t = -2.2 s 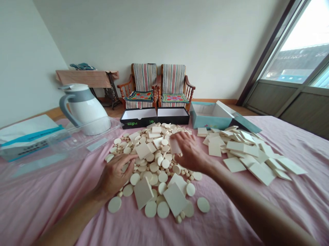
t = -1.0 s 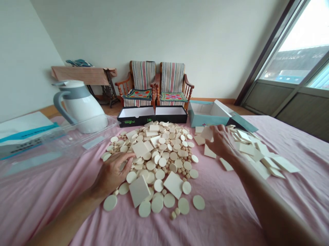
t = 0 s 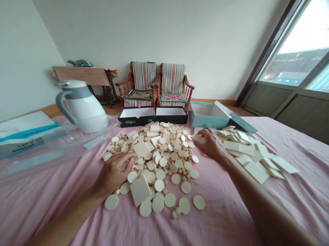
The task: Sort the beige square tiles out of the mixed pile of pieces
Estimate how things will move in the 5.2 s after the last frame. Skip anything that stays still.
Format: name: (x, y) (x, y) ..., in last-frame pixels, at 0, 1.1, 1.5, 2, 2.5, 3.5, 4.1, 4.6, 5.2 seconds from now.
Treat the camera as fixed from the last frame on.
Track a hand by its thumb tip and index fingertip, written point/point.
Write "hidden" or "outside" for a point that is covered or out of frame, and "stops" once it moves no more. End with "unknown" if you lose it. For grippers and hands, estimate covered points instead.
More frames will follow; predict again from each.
beige square tile: (198, 139) (205, 132) (205, 132) (205, 132) (205, 132) (205, 132) hidden hidden hidden
beige square tile: (140, 190) (143, 190) (144, 191) (183, 148) hidden hidden hidden hidden hidden
beige square tile: hidden hidden hidden hidden hidden (148, 167) (202, 138) hidden hidden
right hand: (195, 140)/(198, 135) (156, 170)/(153, 170) (159, 188)/(143, 181) (186, 155)/(181, 142) (167, 170)/(163, 173) (157, 171)/(154, 162) (198, 138)/(197, 132) (150, 184)/(148, 188) (142, 179)/(138, 170)

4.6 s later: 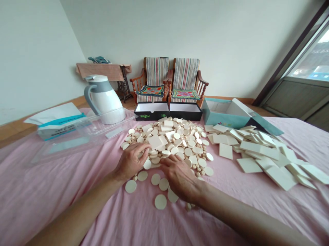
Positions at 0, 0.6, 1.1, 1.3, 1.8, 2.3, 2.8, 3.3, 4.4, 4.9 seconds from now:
beige square tile: hidden (154, 151) (173, 149) (210, 134) (214, 136) stops
beige square tile: hidden hidden hidden hidden hidden hidden hidden hidden (171, 136) (184, 126)
left hand: (148, 150)/(152, 148) (147, 149)/(151, 147) (148, 149)/(151, 147) (147, 149)/(150, 145) (187, 221)/(190, 195) (171, 212)/(183, 185) (177, 169)/(182, 157) (205, 200)/(208, 191) (172, 149)/(176, 149) (170, 150)/(176, 147)
right hand: (165, 174)/(163, 177) (158, 169)/(154, 160) (180, 155)/(177, 147) (211, 139)/(212, 129) (193, 210)/(189, 196) (216, 198)/(210, 172) (196, 173)/(186, 162) (211, 164)/(202, 154) (173, 140)/(168, 133) (180, 130)/(181, 117)

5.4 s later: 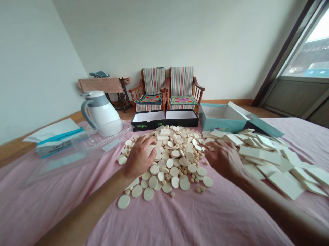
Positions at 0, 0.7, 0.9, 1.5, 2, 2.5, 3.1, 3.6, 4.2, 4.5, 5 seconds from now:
beige square tile: (152, 149) (157, 142) (191, 143) (221, 137) hidden hidden hidden hidden hidden hidden hidden
beige square tile: hidden hidden hidden (156, 153) (155, 151) (156, 147) (209, 139) (211, 142) hidden hidden hidden
beige square tile: hidden hidden hidden hidden hidden hidden hidden hidden (211, 135) (238, 126) hidden
left hand: (154, 147)/(157, 145) (161, 148)/(158, 138) (194, 150)/(193, 139) (163, 142)/(163, 139) (156, 155)/(154, 150) (160, 154)/(157, 144) (170, 159)/(172, 149) (162, 154)/(165, 149) stops
right hand: (207, 150)/(205, 146) (205, 167)/(200, 163) (208, 165)/(202, 161) (209, 161)/(204, 158) (204, 151)/(200, 142) (218, 142)/(212, 131) (209, 140)/(208, 138) (214, 147)/(206, 136) (213, 142)/(208, 133) (232, 129)/(234, 120) (208, 137)/(206, 138)

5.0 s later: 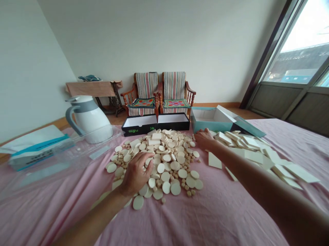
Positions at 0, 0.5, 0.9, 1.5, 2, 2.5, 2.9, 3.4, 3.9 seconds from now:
beige square tile: (196, 137) (203, 130) (233, 131) hidden hidden hidden hidden hidden hidden
beige square tile: (215, 161) (215, 161) (215, 161) (215, 161) (216, 159) (209, 155) (234, 141) hidden hidden
right hand: (199, 140)/(197, 141) (206, 133)/(205, 131) (239, 127)/(244, 124) (217, 150)/(217, 151) (215, 155)/(215, 151) (207, 158)/(207, 150) (232, 142)/(233, 134) (215, 165)/(216, 161) (216, 162)/(221, 157)

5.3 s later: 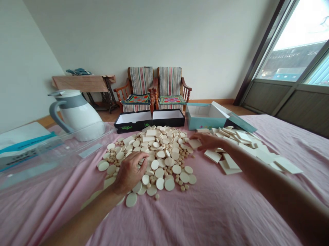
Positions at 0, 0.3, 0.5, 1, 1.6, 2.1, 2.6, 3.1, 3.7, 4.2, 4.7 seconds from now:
beige square tile: (195, 143) (197, 144) (199, 145) (201, 143) (204, 141) (202, 143) stops
beige square tile: (151, 133) (151, 133) (151, 133) (151, 133) (151, 133) (151, 133) (151, 133) (151, 133) (151, 133) (150, 133) (205, 133)
left hand: (146, 159)/(150, 157) (146, 159)/(150, 158) (146, 158)/(150, 157) (139, 154)/(143, 151) (130, 165)/(132, 163) (124, 162)/(126, 160) (124, 162)/(126, 161) (124, 163)/(126, 161) (127, 166)/(131, 164) (124, 166)/(128, 165) (123, 164)/(127, 160)

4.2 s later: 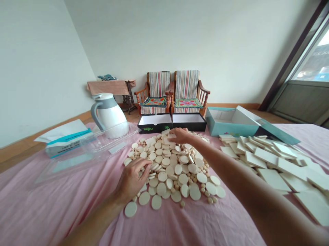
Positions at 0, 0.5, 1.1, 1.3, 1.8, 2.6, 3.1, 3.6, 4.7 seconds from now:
beige square tile: (172, 135) (234, 140) hidden hidden hidden hidden hidden hidden hidden
beige square tile: (169, 141) (169, 141) (169, 141) (168, 140) (214, 139) hidden hidden hidden hidden
beige square tile: hidden hidden hidden hidden hidden (166, 133) (164, 135) (182, 148) hidden
left hand: (150, 165)/(153, 165) (149, 163)/(152, 160) (148, 164)/(152, 162) (149, 165)/(152, 163) (149, 163)/(152, 162) (169, 130)/(165, 133) (171, 136)/(163, 135) (186, 152)/(184, 140) (151, 141)/(150, 138)
right hand: (169, 140)/(169, 135) (228, 143)/(229, 134) (177, 145)/(172, 137) (170, 146)/(167, 138) (213, 142)/(212, 134) (214, 167)/(208, 165) (214, 168)/(209, 170) (215, 168)/(209, 157) (245, 148)/(241, 142)

